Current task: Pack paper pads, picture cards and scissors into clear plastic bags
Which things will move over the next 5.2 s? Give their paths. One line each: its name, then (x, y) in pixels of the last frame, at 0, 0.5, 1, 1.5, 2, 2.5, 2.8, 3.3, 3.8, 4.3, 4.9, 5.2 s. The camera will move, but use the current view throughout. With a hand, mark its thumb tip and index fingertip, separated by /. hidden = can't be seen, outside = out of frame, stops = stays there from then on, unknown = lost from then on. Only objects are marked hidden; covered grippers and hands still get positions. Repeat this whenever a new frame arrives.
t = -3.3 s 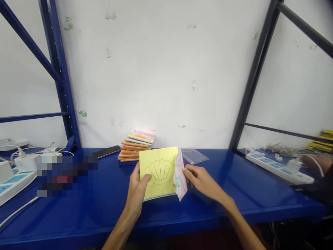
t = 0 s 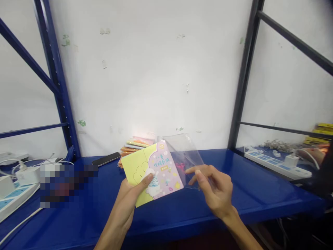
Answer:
yellow paper pad with shell drawing: (149, 174) (136, 170) (141, 173) (141, 174) (144, 176) (138, 180) (134, 173) (152, 207) (166, 158) (166, 160) (155, 183) (152, 182)
lilac picture card with rabbit: (165, 170) (150, 164) (154, 170) (153, 170) (156, 174) (151, 180) (148, 173) (158, 190) (160, 175) (160, 177) (151, 197) (149, 194)
clear plastic bag: (185, 158) (185, 162) (181, 158) (178, 161) (183, 177) (184, 177) (175, 169) (163, 174) (160, 200) (162, 205) (155, 187) (152, 185)
left hand: (155, 173)/(150, 164) (142, 167)/(137, 161) (146, 172)/(142, 164) (144, 171)/(142, 165) (146, 174)/(145, 166) (143, 178)/(143, 168) (139, 174)/(136, 164) (136, 185)/(143, 172) (150, 178)/(152, 165) (152, 178)/(153, 164) (143, 169)/(141, 158) (144, 170)/(140, 160)
right hand: (198, 173)/(198, 187) (201, 166)/(203, 179) (195, 160)/(190, 168) (191, 164)/(187, 173) (182, 174)/(177, 181) (182, 174)/(177, 183) (182, 168)/(195, 146) (176, 188)/(165, 180) (171, 179)/(165, 173) (173, 181)/(167, 173) (186, 173)/(178, 153) (181, 180)/(179, 171)

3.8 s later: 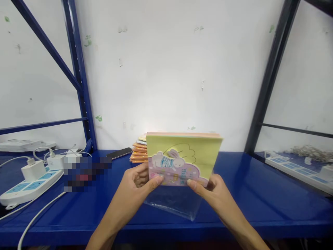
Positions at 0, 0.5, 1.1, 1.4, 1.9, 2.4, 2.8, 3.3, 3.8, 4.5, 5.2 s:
yellow paper pad with shell drawing: (182, 156) (182, 158) (170, 180) (166, 179) (170, 182) (169, 182) (180, 185) stops
lilac picture card with rabbit: (175, 172) (176, 174) (166, 194) (162, 190) (166, 193) (167, 194) (178, 197) (181, 198) (182, 199) (182, 198) (177, 198)
clear plastic bag: (174, 198) (176, 203) (169, 184) (165, 181) (170, 184) (169, 185) (180, 188) stops
pink scissors: (192, 168) (192, 168) (192, 168) (192, 168) (195, 177) (220, 159) (207, 168) (205, 171) (195, 181) (187, 180) (186, 196)
left hand: (166, 175)/(166, 162) (168, 175)/(168, 161) (158, 165)/(156, 154) (158, 166)/(153, 155) (159, 164)/(158, 168) (161, 168)/(158, 165) (173, 175)/(170, 170) (175, 178)/(172, 172) (177, 177)/(175, 172) (176, 177)/(174, 171) (171, 172)/(169, 171)
right hand: (188, 178)/(180, 171) (190, 180)/(182, 171) (204, 174)/(193, 152) (193, 180)/(191, 170) (199, 179)/(192, 171) (210, 165)/(211, 165) (196, 171)/(205, 163) (195, 173)/(199, 169) (195, 178)/(193, 184) (195, 177)/(191, 172) (202, 170)/(201, 170)

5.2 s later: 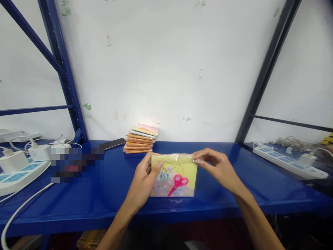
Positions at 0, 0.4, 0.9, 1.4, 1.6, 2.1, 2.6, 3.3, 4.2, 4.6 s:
yellow paper pad with shell drawing: (173, 174) (172, 175) (173, 175) (174, 175) (173, 175) (173, 175) (171, 175) (172, 176) (162, 173) (178, 148)
lilac picture card with rabbit: (169, 186) (167, 186) (168, 186) (168, 186) (168, 187) (167, 186) (166, 186) (165, 185) (156, 187) (174, 157)
clear plastic bag: (173, 177) (172, 176) (173, 176) (174, 177) (173, 177) (173, 176) (171, 177) (172, 178) (161, 175) (178, 150)
pink scissors: (178, 184) (177, 184) (177, 185) (178, 184) (177, 184) (177, 185) (177, 185) (177, 186) (166, 182) (180, 151)
left hand: (163, 161)/(162, 161) (161, 158)/(162, 158) (161, 161)/(159, 152) (160, 163)/(154, 168) (160, 162)/(153, 169) (158, 163)/(152, 170) (157, 159)/(150, 150) (163, 166)/(159, 165) (152, 156)/(150, 150) (106, 142)/(122, 146)
right hand: (195, 159)/(193, 159) (194, 162)/(195, 165) (197, 160)/(194, 165) (189, 161)/(199, 165) (186, 160)/(189, 152) (184, 159)/(184, 160) (186, 160)/(183, 161) (189, 165)/(184, 167) (172, 180)/(166, 167) (185, 151)/(182, 148)

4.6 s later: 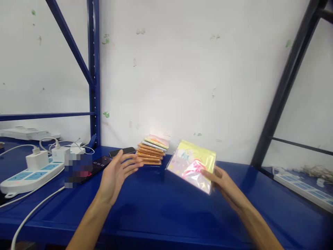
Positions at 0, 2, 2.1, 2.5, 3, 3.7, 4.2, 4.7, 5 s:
yellow paper pad with shell drawing: (193, 164) (156, 135) stops
clear plastic bag: (192, 167) (156, 135) stops
left hand: (125, 150)/(137, 155) (146, 149)/(144, 146) (146, 149)/(144, 145) (146, 150)/(143, 146) (147, 151)/(140, 144) (134, 151)/(131, 148) (137, 152)/(134, 148) (160, 171)/(160, 165) (161, 170)/(160, 164)

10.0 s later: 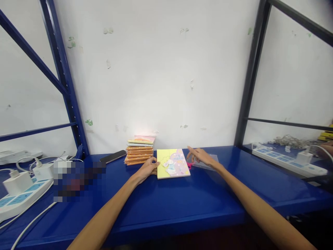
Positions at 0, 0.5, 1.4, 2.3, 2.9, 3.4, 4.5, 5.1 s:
yellow paper pad with shell drawing: (172, 163) (171, 162) (171, 170) stops
lilac picture card with rabbit: (180, 164) (188, 149) (181, 154) (181, 154) (181, 154) (181, 154) hidden hidden
clear plastic bag: (207, 162) (207, 162) (205, 161) (210, 161) (210, 160) (208, 160) (213, 159) (213, 159)
pink and yellow packet with orange scissors: (142, 140) (142, 140) (142, 140) (142, 140) (142, 142) (143, 142) (171, 158) (179, 155)
left hand: (162, 161)/(163, 160) (160, 161)/(162, 160) (160, 166)/(159, 161) (142, 152)/(148, 142) (142, 149)/(145, 145) (141, 148)/(142, 148) (160, 161)/(165, 163) (159, 158)/(165, 158)
right hand: (187, 151)/(188, 156) (190, 145)/(188, 146) (194, 153)/(194, 152) (191, 153)/(190, 153) (194, 151)/(193, 151) (194, 148)/(193, 148) (180, 154)/(179, 157) (186, 151)/(184, 155)

